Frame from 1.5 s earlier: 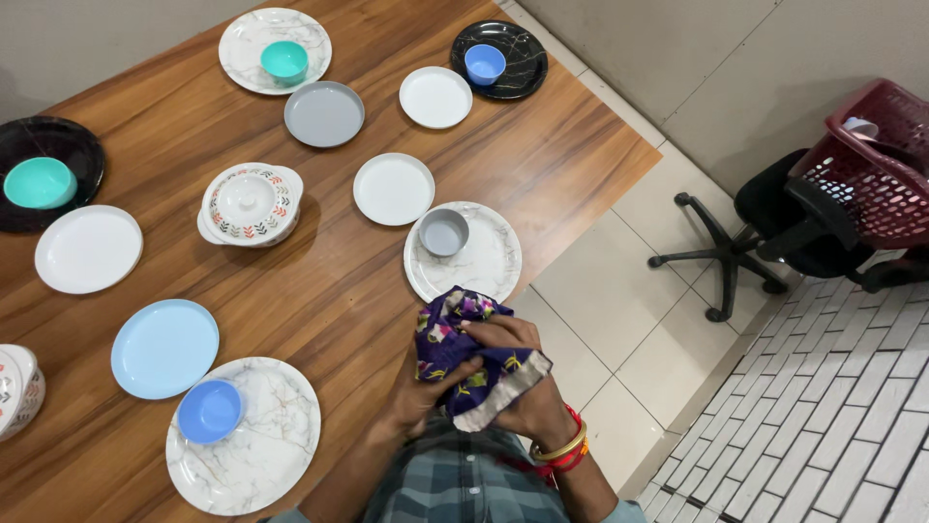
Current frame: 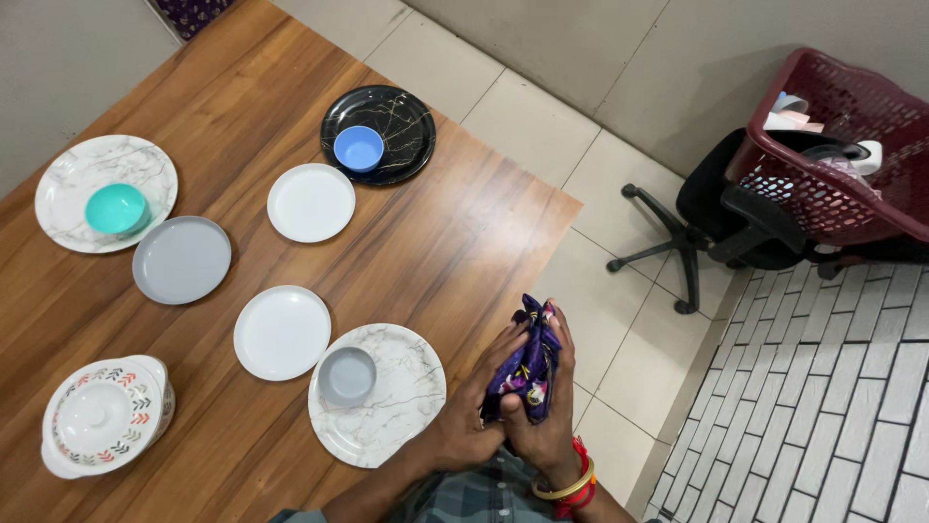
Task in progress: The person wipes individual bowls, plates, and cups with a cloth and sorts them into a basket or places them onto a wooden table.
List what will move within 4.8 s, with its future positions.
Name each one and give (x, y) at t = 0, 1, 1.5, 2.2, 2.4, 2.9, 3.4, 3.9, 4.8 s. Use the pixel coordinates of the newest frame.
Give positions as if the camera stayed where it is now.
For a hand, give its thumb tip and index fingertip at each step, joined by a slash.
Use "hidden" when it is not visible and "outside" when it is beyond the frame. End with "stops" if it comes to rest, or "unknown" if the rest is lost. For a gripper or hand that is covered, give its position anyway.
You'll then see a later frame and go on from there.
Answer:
purple floral cloth: (525, 363) (741, 343) (869, 331) outside outside outside outside outside outside
teal bowl: hidden hidden hidden hidden hidden hidden hidden (904, 170) (845, 201)
pink and grey patterned container: hidden (848, 181) (848, 181) (848, 181) (848, 181) (848, 181) (848, 181) (864, 174) (854, 150)
left hand: (512, 409)/(526, 333) (774, 407)/(793, 323) (924, 364)/outside outside outside outside (889, 120)/(871, 114) (895, 191)/(887, 165) (846, 225)/(844, 223)
right hand: (504, 404)/(555, 318) (761, 304)/(736, 307) (909, 320)/(832, 291) outside outside outside/(928, 145) outside outside outside

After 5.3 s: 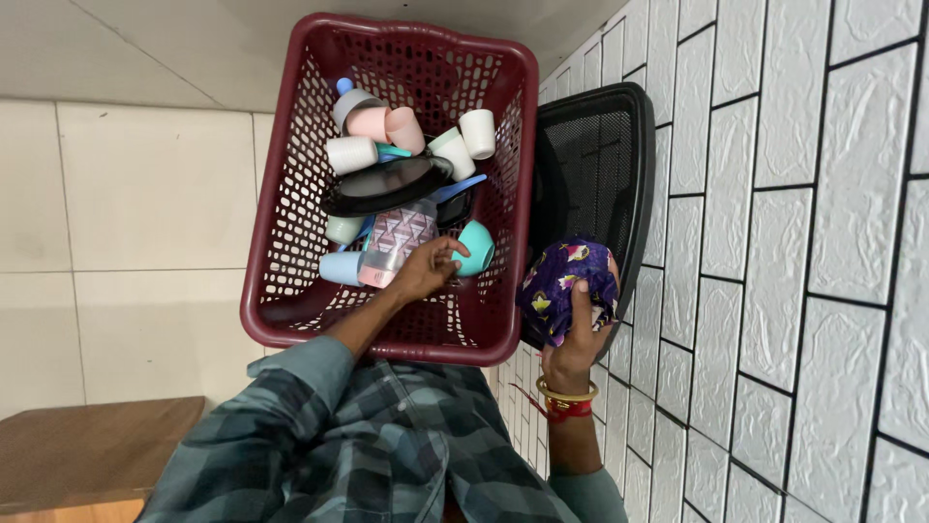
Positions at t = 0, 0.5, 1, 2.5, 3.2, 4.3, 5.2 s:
purple floral cloth: (568, 291) (459, 295) (386, 294) outside outside outside outside
teal bowl: (472, 248) (427, 303) (334, 296) outside outside outside outside
left hand: (460, 268)/(466, 255) (422, 265)/(435, 278) (277, 272)/(318, 260) outside outside outside outside
right hand: (582, 285)/(601, 258) (455, 307)/(471, 255) (379, 330)/(375, 255) outside outside outside outside

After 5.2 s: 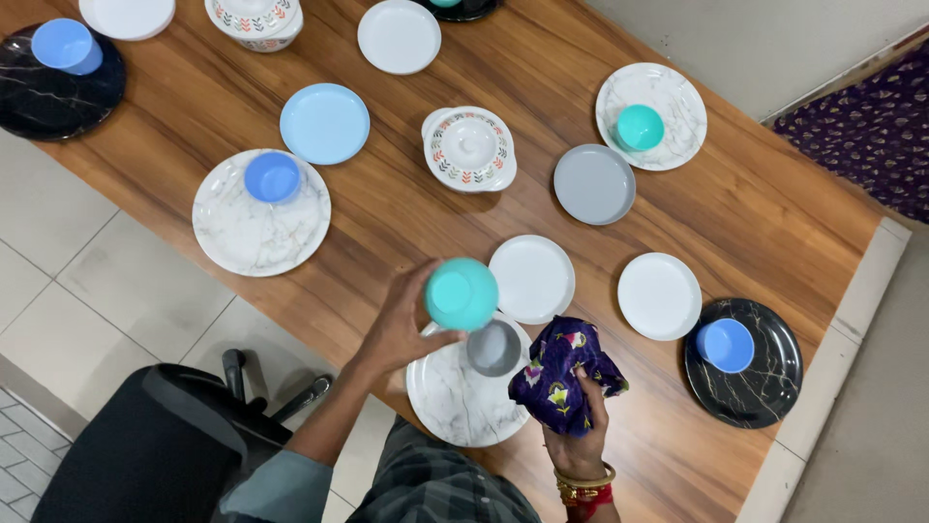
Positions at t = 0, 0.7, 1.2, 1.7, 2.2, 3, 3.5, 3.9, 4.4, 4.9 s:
purple floral cloth: (563, 375) (548, 367) (546, 363) (542, 362) (528, 365) (597, 496) outside outside outside outside
teal bowl: (462, 295) (388, 91) (416, 101) stops
left hand: (463, 338)/(436, 260) (399, 121)/(365, 70) (413, 128)/(397, 77) (400, 134)/(377, 74) (414, 281)/(387, 253) (491, 350)/(466, 301) (580, 501)/(576, 439) outside outside outside
right hand: (584, 372)/(564, 350) (563, 371)/(550, 359) (560, 360)/(547, 353) (556, 362)/(547, 355) (546, 366)/(536, 349) (614, 508)/(604, 473) outside outside outside outside

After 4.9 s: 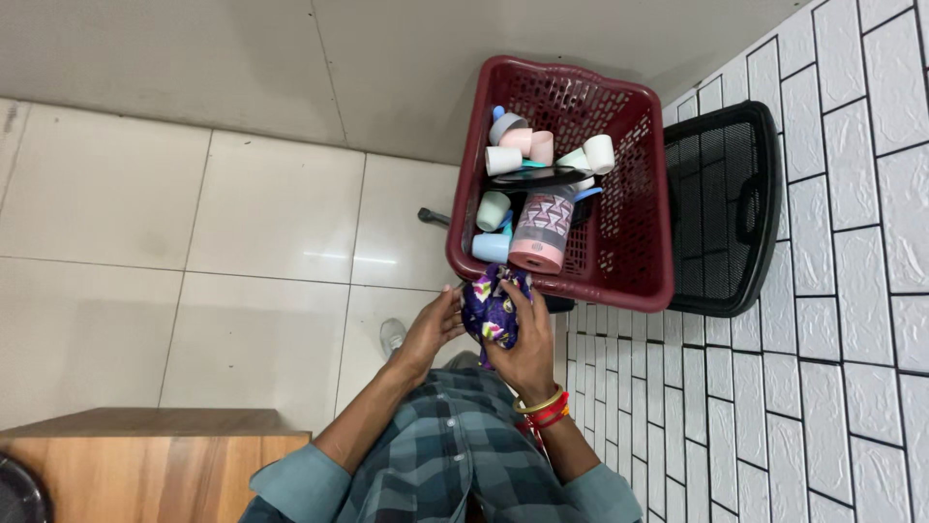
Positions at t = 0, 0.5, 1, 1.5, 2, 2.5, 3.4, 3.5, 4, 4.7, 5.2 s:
purple floral cloth: (493, 308) (612, 255) (652, 240) (642, 220) (632, 200) (492, 242) (265, 458) (256, 459) (161, 449) (34, 349) outside
grey bowl: (508, 128) (508, 128) (508, 128) (508, 122) (535, 124) (470, 207) outside (227, 518) outside (21, 399) outside
left hand: (443, 286)/(470, 290) (489, 160)/(506, 170) (475, 130)/(496, 128) (478, 137)/(493, 122) (510, 125)/(513, 128) (467, 262)/(461, 244) outside outside outside outside outside
right hand: (481, 334)/(503, 283) (597, 270)/(631, 236) (640, 244)/(663, 217) (637, 220)/(653, 200) (624, 206)/(640, 178) (505, 276)/(487, 221) (262, 461)/(239, 464) (252, 457)/(236, 462) (163, 444)/(158, 462) (24, 347)/(30, 362) outside

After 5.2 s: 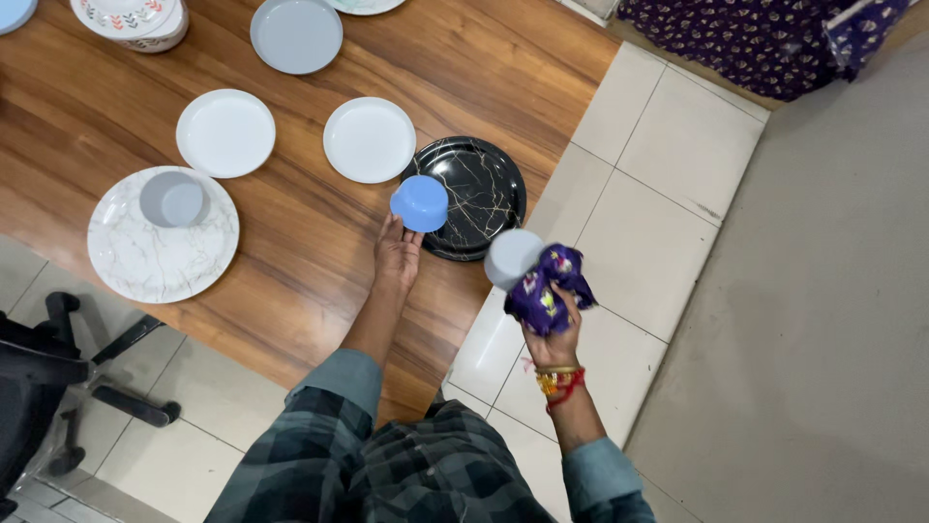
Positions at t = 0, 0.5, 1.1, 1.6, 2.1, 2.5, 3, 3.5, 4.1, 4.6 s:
purple floral cloth: (549, 289) (477, 194) (442, 247) (184, 386) (143, 391) (121, 365) (100, 277) (132, 223) (217, 75) (322, 9)
grey bowl: (514, 259) (448, 176) (450, 185) stops
blue bowl: (420, 203) (366, 264) (336, 289) (225, 342) (64, 420) (51, 331) (38, 221) (88, 183) (203, 16) outside
left hand: (398, 216)/(396, 204) (345, 282)/(346, 267) (309, 308)/(315, 290) (232, 369)/(241, 343) (36, 421)/(69, 390) (36, 365)/(69, 346) (47, 270)/(49, 251) (97, 158)/(128, 162) (175, 24)/(212, 37) outside
right hand: (556, 285)/(547, 273) (480, 190)/(491, 182) (444, 249)/(472, 224) (199, 415)/(177, 356) (133, 395)/(141, 358) (120, 360)/(117, 346) (80, 279)/(108, 242) (121, 231)/(139, 185) (213, 88)/(234, 64) (327, 0)/outside

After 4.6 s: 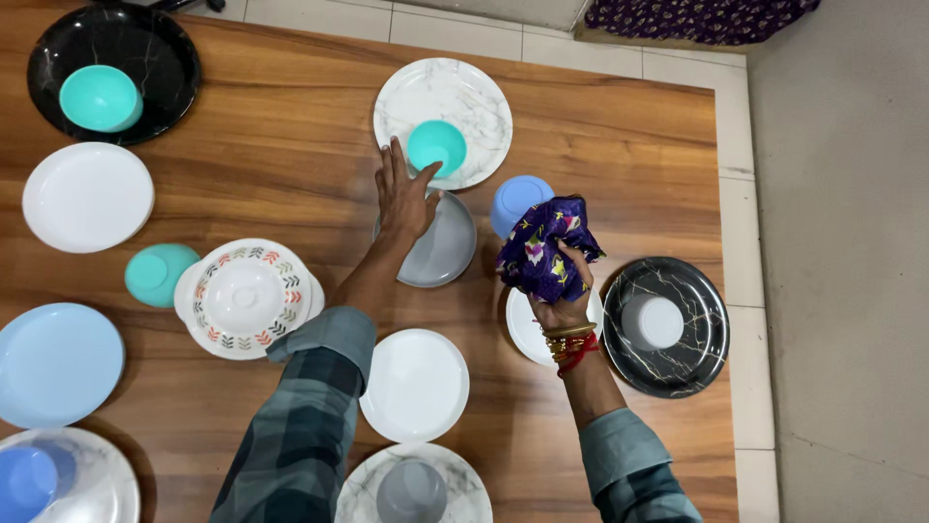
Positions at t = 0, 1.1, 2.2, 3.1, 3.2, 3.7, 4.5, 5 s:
purple floral cloth: (549, 250) (483, 183) (497, 206) (500, 226) (507, 253) (549, 437) outside outside
blue bowl: (521, 206) (442, 157) (456, 150) (433, 155) stops
teal bowl: (436, 148) (374, 298) (433, 229) (430, 251) (434, 250) (433, 397) outside outside
left hand: (439, 194)/(438, 163) (345, 332)/(357, 321) (438, 186)/(432, 153) (431, 208)/(433, 193) (436, 204)/(430, 184) (409, 332)/(449, 338) outside outside
right hand: (563, 243)/(539, 224) (496, 175)/(475, 165) (481, 159)/(477, 151) (493, 175)/(477, 163) (509, 204)/(492, 186) (571, 384)/(539, 369) outside outside

